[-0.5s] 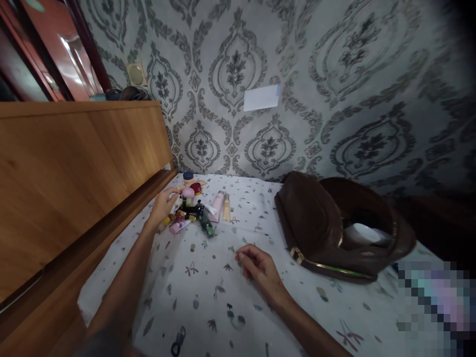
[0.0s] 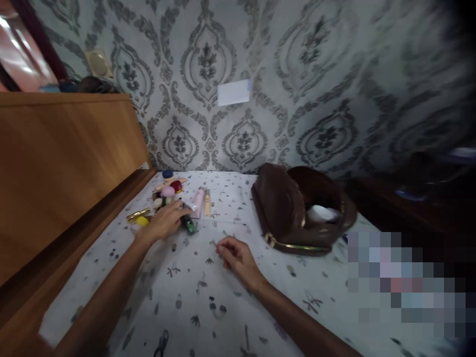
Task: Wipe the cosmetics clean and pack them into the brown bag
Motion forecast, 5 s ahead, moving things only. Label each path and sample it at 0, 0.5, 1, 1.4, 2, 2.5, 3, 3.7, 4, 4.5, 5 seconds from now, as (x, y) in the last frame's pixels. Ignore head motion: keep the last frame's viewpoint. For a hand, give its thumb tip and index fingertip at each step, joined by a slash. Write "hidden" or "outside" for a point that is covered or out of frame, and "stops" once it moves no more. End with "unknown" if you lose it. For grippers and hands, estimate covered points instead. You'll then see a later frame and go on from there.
white wipe: hidden hidden hidden hidden (142, 178) hidden hidden (232, 245) (240, 262) (234, 257) (220, 254)
peach jar with dark blue lid: (168, 176) (168, 176) (168, 176) (168, 176) (168, 176) (172, 170) (177, 163) (232, 259) (234, 259) (239, 258) (230, 254)
left hand: (177, 219)/(192, 214) (176, 222)/(190, 219) (177, 222)/(189, 214) (168, 220)/(178, 210) (150, 176)/(149, 175) (176, 169)/(173, 165) (181, 162)/(179, 160) (233, 264)/(238, 253) (241, 269)/(246, 271) (242, 266)/(244, 256) (232, 269)/(223, 243)
right hand: (215, 247)/(217, 251) (219, 252)/(219, 253) (220, 251)/(219, 252) (217, 241)/(218, 247) (207, 238)/(206, 243) (208, 237)/(207, 242) (209, 239)/(206, 237) (219, 278)/(231, 230) (224, 274)/(233, 231) (225, 272)/(237, 226) (223, 269)/(230, 242)

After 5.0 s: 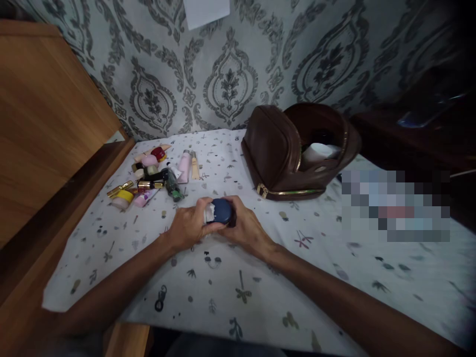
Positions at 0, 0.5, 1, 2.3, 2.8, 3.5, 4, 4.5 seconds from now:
white wipe: (209, 212) (207, 208) (215, 197) (223, 215) (214, 216) (209, 228) (206, 227) (209, 225)
peach jar with dark blue lid: (220, 211) (222, 217) (229, 209) (231, 217) (225, 211) (218, 210) (217, 209) (221, 207)
left hand: (223, 224)/(212, 201) (212, 212)/(213, 194) (224, 234)/(228, 212) (228, 238)/(232, 203) (226, 236)/(224, 195) (214, 214)/(217, 199) (213, 209)/(215, 197) (218, 209)/(215, 204)
right hand: (215, 226)/(220, 200) (215, 227)/(217, 194) (219, 217)/(223, 200) (218, 228)/(219, 202) (219, 220)/(222, 203) (218, 225)/(218, 197) (216, 228)/(223, 193) (223, 219)/(224, 194)

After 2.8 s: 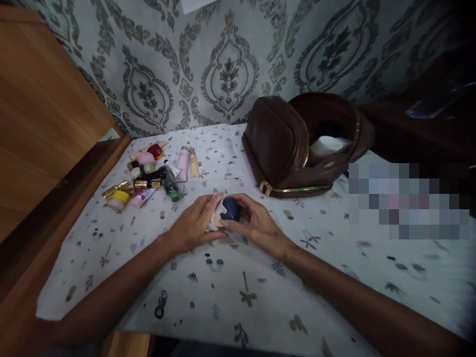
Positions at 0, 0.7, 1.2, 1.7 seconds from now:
white wipe: (215, 217) (210, 230) (207, 230) (210, 226)
left hand: (228, 238)/(226, 194) (216, 216)/(218, 198) (214, 211)/(215, 196) (219, 210)/(216, 204)
right hand: (220, 221)/(223, 203) (220, 227)/(219, 197) (218, 230)/(224, 192) (225, 220)/(225, 194)

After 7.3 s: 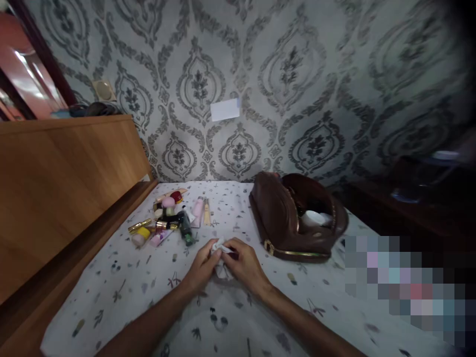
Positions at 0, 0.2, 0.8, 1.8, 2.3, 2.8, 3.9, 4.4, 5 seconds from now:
white wipe: (220, 256) (214, 257) (164, 198) (193, 210) (212, 218) (217, 237) hidden (222, 261) (221, 249)
round pink jar: (168, 202) (168, 202) (168, 202) (199, 219) (221, 231) (230, 250) (229, 252) (232, 248) (235, 254)
left hand: (223, 249)/(226, 247) (214, 252)/(214, 252) (167, 192)/(168, 193) (176, 206)/(173, 197) (220, 230)/(216, 212) (226, 248)/(224, 230) unknown
right hand: (222, 252)/(219, 253) (221, 262)/(216, 258) (223, 264)/(220, 266) (228, 271)/(221, 268) (221, 271)/(225, 242) (226, 263)/(230, 245) (230, 258)/(229, 243) (230, 255)/(238, 237) (228, 258)/(235, 239)

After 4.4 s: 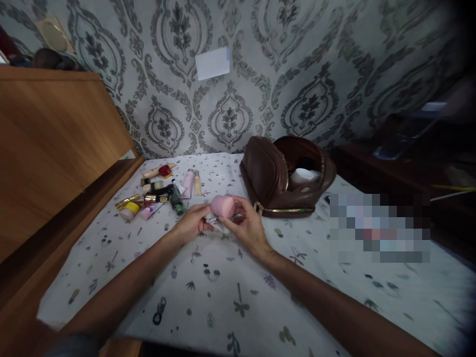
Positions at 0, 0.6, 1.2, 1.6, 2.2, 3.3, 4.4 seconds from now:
white wipe: (213, 221) (213, 211) (213, 208) (221, 210) (226, 220) (215, 207) (220, 224)
round pink jar: (222, 206) (226, 213) (224, 212) (231, 209) (225, 225) (227, 211) (225, 226)
left hand: (217, 207)/(216, 211) (214, 208)/(218, 202) (221, 213)/(220, 198) (218, 214)/(227, 207) (222, 218)/(233, 213) (213, 206)/(220, 198) (224, 227)/(229, 228)
right hand: (221, 215)/(229, 199) (220, 219)/(226, 202) (219, 221)/(223, 205) (222, 214)/(225, 204) (217, 229)/(217, 217) (218, 222)/(220, 204) (215, 235)/(220, 201)

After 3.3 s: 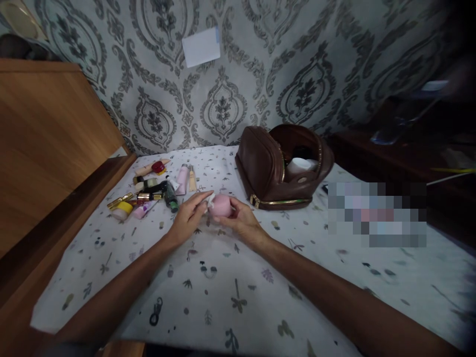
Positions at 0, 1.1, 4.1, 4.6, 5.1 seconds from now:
white wipe: (209, 203) (215, 221) hidden (207, 221) (207, 222)
round pink jar: (222, 206) (221, 222) hidden hidden (283, 138)
left hand: (207, 202)/(214, 193) (219, 223)/(224, 224) unknown
right hand: (213, 218)/(214, 199) (211, 231)/(215, 196) (269, 142)/(273, 140) (275, 144)/(274, 140) (277, 113)/(271, 121)

